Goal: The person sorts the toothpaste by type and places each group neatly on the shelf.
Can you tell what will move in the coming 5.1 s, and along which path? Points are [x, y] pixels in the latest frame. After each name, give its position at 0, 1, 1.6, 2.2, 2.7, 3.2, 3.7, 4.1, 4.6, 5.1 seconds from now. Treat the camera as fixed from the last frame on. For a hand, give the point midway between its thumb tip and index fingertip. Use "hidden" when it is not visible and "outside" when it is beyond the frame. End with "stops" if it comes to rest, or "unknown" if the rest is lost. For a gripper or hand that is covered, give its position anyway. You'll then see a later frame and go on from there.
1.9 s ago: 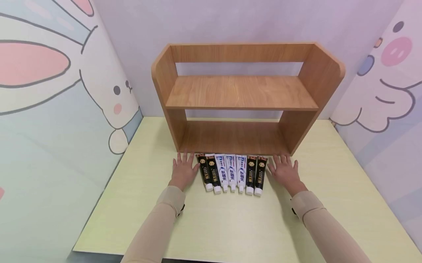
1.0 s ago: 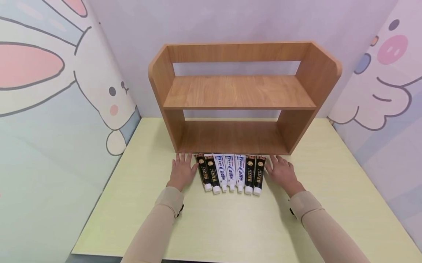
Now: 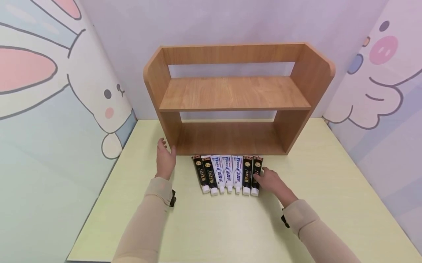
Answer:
black toothpaste tube: [256, 176] [256, 176] [256, 177] [257, 178] [256, 179] [258, 179] [262, 175] [265, 166] [266, 158] [265, 153]
right hand: [262, 173] [258, 182] [258, 183] [259, 183] [259, 184] [260, 183] [264, 179] [269, 170] [270, 162] [268, 158]

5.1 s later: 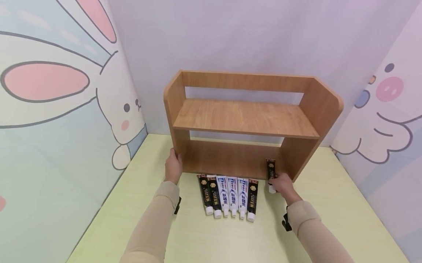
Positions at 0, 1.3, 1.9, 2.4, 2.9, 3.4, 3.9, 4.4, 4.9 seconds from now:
black toothpaste tube: [271, 175] [272, 168] stops
right hand: [274, 181] [274, 174] [273, 172] [274, 170] [275, 170] [279, 169] [279, 169] [273, 172] [268, 177]

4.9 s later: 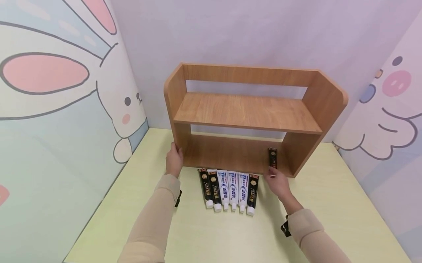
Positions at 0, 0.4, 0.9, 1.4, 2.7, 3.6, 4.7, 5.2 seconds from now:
right hand: [269, 173] [266, 177] [263, 183] [260, 189] [253, 199] [255, 199] stops

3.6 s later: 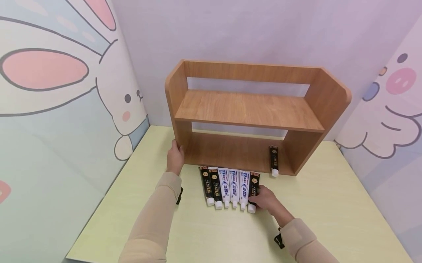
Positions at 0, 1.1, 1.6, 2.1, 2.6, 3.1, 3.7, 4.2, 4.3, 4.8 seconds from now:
black toothpaste tube: [254, 192] [255, 192] [255, 192] [255, 189] [255, 182] [254, 177] [255, 172] [255, 167] [256, 166] [255, 163]
right hand: [255, 198] [257, 197] [258, 196] [258, 193] [258, 186] [256, 180] [257, 174] [257, 170] [258, 169] [258, 167]

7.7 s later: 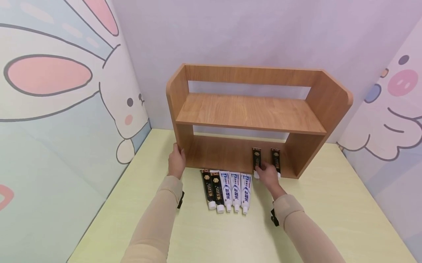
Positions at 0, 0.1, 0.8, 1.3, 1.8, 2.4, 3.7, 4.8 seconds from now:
right hand: [262, 166] [263, 166] [261, 176] [258, 182] [254, 188] [249, 196] [246, 200] [251, 195]

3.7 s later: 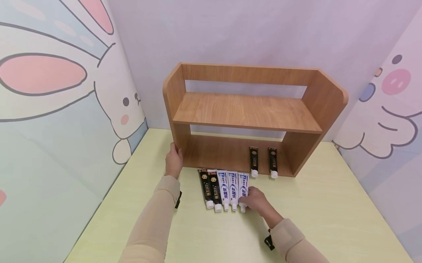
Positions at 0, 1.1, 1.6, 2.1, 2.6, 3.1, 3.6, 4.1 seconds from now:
white and blue toothpaste tube: [243, 191] [245, 187] [251, 182] [258, 174] [263, 168] [269, 162] [280, 148] [285, 138]
right hand: [244, 199] [248, 194] [254, 188] [260, 181] [267, 176] [273, 169] [284, 155] [289, 142]

